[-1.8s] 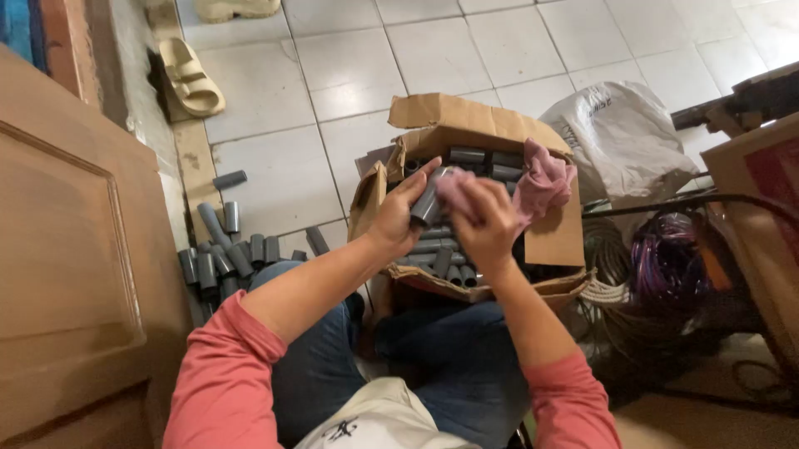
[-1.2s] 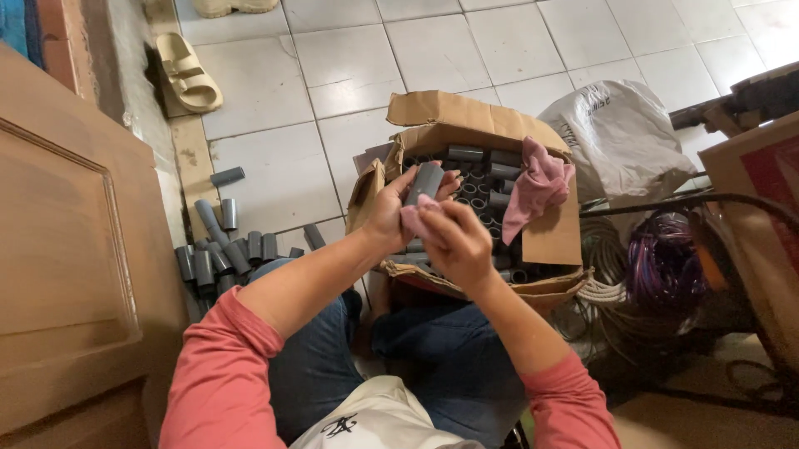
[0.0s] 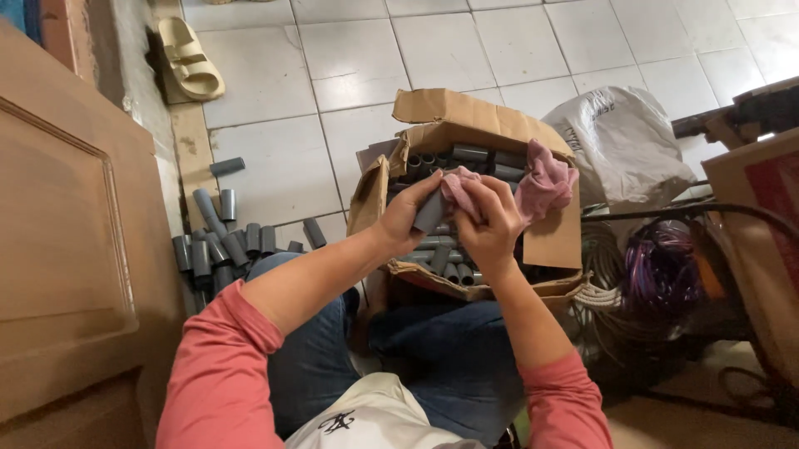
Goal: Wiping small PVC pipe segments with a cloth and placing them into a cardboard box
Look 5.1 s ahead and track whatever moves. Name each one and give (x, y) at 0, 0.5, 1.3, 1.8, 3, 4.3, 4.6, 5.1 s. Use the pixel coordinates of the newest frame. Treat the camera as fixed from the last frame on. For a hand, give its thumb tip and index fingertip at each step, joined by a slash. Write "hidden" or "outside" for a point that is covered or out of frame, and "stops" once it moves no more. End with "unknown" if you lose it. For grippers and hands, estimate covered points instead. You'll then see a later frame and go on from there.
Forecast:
small pink cloth: (459, 191) (422, 225) (414, 225) (455, 197) (436, 215) (439, 204) (422, 224) (457, 194)
short gray PVC pipe: (433, 208) (428, 191) (424, 184) (432, 199) (430, 201) (432, 194) (427, 192) (431, 201)
left hand: (441, 172)/(456, 171) (419, 160)/(440, 159) (421, 156)/(432, 150) (432, 160)/(451, 165) (427, 159)/(458, 182) (433, 160)/(444, 163) (435, 162)/(441, 162) (435, 163)/(448, 173)
right hand: (464, 199)/(465, 183) (430, 233)/(420, 222) (417, 236)/(415, 221) (452, 200)/(457, 184) (435, 224)/(432, 210) (442, 210)/(440, 200) (426, 232)/(418, 215) (459, 199)/(459, 182)

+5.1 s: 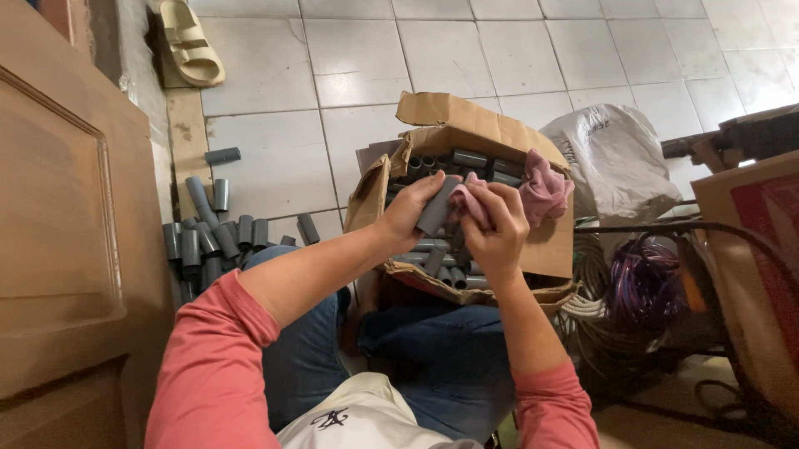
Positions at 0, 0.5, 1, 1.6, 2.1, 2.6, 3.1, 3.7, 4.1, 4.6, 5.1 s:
small pink cloth: (468, 198) (488, 200) (465, 205) (415, 234) (391, 262) (398, 246) (390, 249) (433, 215) (387, 246) (389, 260) (394, 250)
short gray PVC pipe: (438, 205) (439, 203) (434, 211) (432, 205) (424, 197) (425, 198) (423, 191) (417, 185) stops
left hand: (446, 167)/(457, 178) (443, 178)/(457, 172) (438, 188)/(454, 185) (435, 191)/(444, 176) (424, 177)/(432, 164) (435, 176)/(434, 165) (428, 167)/(435, 161) (416, 162)/(426, 154) (409, 164)/(420, 145) (415, 169)/(428, 152) (416, 163)/(427, 146)
right hand: (469, 204)/(471, 187) (491, 205)/(494, 201) (458, 209)/(462, 201) (416, 241)/(408, 237) (398, 269)/(387, 264) (401, 263)/(394, 254) (399, 271)/(389, 264) (433, 235)/(435, 225) (399, 264)/(390, 254) (399, 284)/(391, 266) (405, 268)/(399, 267)

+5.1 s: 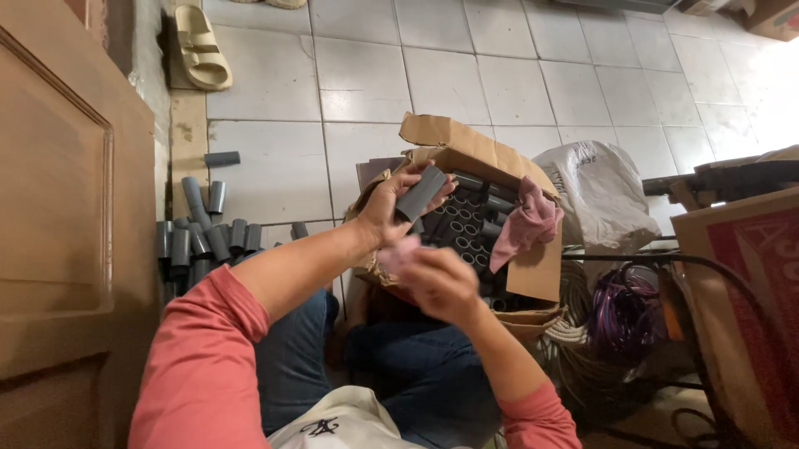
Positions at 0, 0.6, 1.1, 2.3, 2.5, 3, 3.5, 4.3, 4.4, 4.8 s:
small pink cloth: (399, 257) (465, 220) (471, 219) (410, 250) (460, 222) (470, 217) (479, 215) (404, 252) (457, 228) (424, 246)
short gray PVC pipe: (419, 193) (428, 200) (426, 199) (428, 196) (429, 201) (434, 207) (434, 209) (419, 193) (425, 199) (415, 189)
left hand: (423, 176)/(434, 161) (431, 177)/(442, 169) (431, 175)/(437, 178) (437, 181)/(442, 174) (433, 183)/(440, 174) (442, 191)/(450, 186) (439, 192)/(455, 185) (422, 172)/(431, 173) (432, 176)/(443, 174) (411, 160)/(431, 168)
right hand: (408, 275)/(403, 273) (466, 235)/(470, 224) (473, 227)/(481, 218) (407, 266)/(406, 248) (465, 236)/(469, 219) (478, 225)/(484, 213) (475, 223)/(487, 212) (407, 272)/(407, 259) (457, 236)/(463, 221) (427, 257)/(424, 243)

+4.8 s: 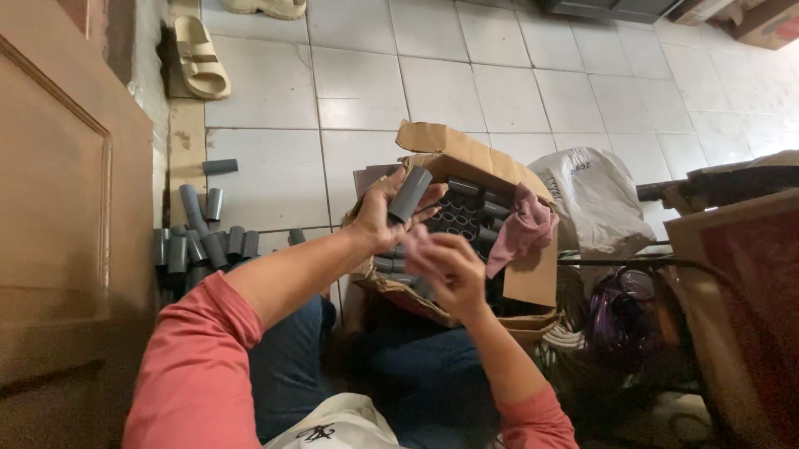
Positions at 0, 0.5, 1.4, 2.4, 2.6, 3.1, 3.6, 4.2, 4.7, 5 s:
small pink cloth: (418, 251) (425, 247) (404, 271) (518, 207) (525, 208) (505, 228) (484, 250) (469, 227) (468, 222) (448, 235)
short gray PVC pipe: (409, 195) (423, 204) (382, 161) (187, 223) hidden hidden hidden hidden hidden hidden
short gray PVC pipe: hidden hidden hidden hidden hidden hidden (450, 258) (457, 214) (453, 214) (459, 213)
left hand: (405, 167)/(425, 174) (424, 184)/(438, 176) (385, 137)/(388, 149) (205, 240)/(185, 224) (220, 241)/(196, 222) (252, 199)/(230, 174) (454, 222)/(463, 213) (435, 181)/(479, 183) (429, 173)/(475, 184) (431, 185)/(476, 196)
right hand: (422, 262)/(418, 248) (431, 259)/(428, 245) (409, 278)/(401, 269) (519, 220)/(521, 200) (528, 218)/(532, 199) (457, 257)/(458, 252) (476, 265)/(478, 240) (468, 233)/(474, 219) (468, 240)/(464, 215) (449, 246)/(441, 227)

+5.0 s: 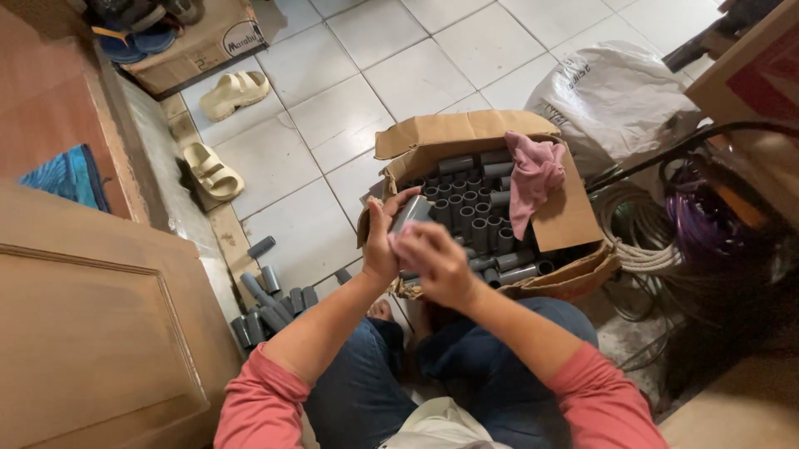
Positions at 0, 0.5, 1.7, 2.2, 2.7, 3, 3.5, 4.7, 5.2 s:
small pink cloth: (408, 244) (429, 218) (416, 241) (416, 218) (435, 218) (457, 216) (434, 219) (453, 211) (472, 227)
short gray PVC pipe: (409, 220) (417, 233) (405, 221) (397, 220) (404, 219) (422, 226) (415, 233) (383, 210) (394, 214)
left hand: (366, 212)/(423, 195) (417, 253)/(414, 183) (351, 211)/(412, 194) (353, 202)/(407, 201) (363, 204)/(412, 197) (385, 197)/(433, 193) (376, 197)/(418, 204) (331, 192)/(385, 180) (342, 192)/(396, 183)
right hand: (418, 252)/(393, 243) (431, 222)/(419, 214) (419, 248)/(392, 243) (416, 228)/(406, 226) (419, 220)/(425, 208) (442, 220)/(445, 204) (440, 221)/(426, 209) (451, 226)/(461, 209) (474, 225)/(480, 225)

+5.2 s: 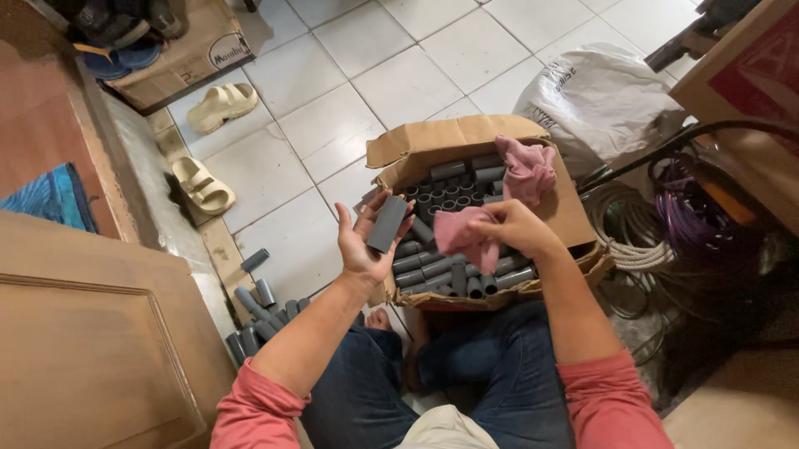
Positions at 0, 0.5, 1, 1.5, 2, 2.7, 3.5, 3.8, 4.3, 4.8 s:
small pink cloth: (466, 234) (437, 224) (413, 235) (424, 234) (411, 238) (424, 217) (426, 222) (443, 227) (404, 254) (403, 253)
short gray PVC pipe: (387, 224) (399, 228) (399, 232) (399, 232) (396, 224) (397, 236) (397, 234) (410, 240) (405, 229) (402, 230)
left hand: (334, 205)/(389, 194) (346, 207)/(401, 198) (346, 210)/(402, 203) (345, 210)/(402, 201) (342, 209)/(396, 195) (345, 220)/(404, 207) (344, 221)/(404, 207) (370, 206)/(416, 199) (349, 221)/(406, 200) (345, 220)/(405, 203)
right hand: (468, 233)/(474, 232) (441, 231)/(429, 207) (406, 258)/(405, 259) (407, 258)/(410, 262) (403, 263)/(405, 268) (419, 241)/(410, 239) (425, 233)/(426, 238) (433, 234)/(441, 229) (393, 273)/(397, 270) (402, 277)/(396, 275)

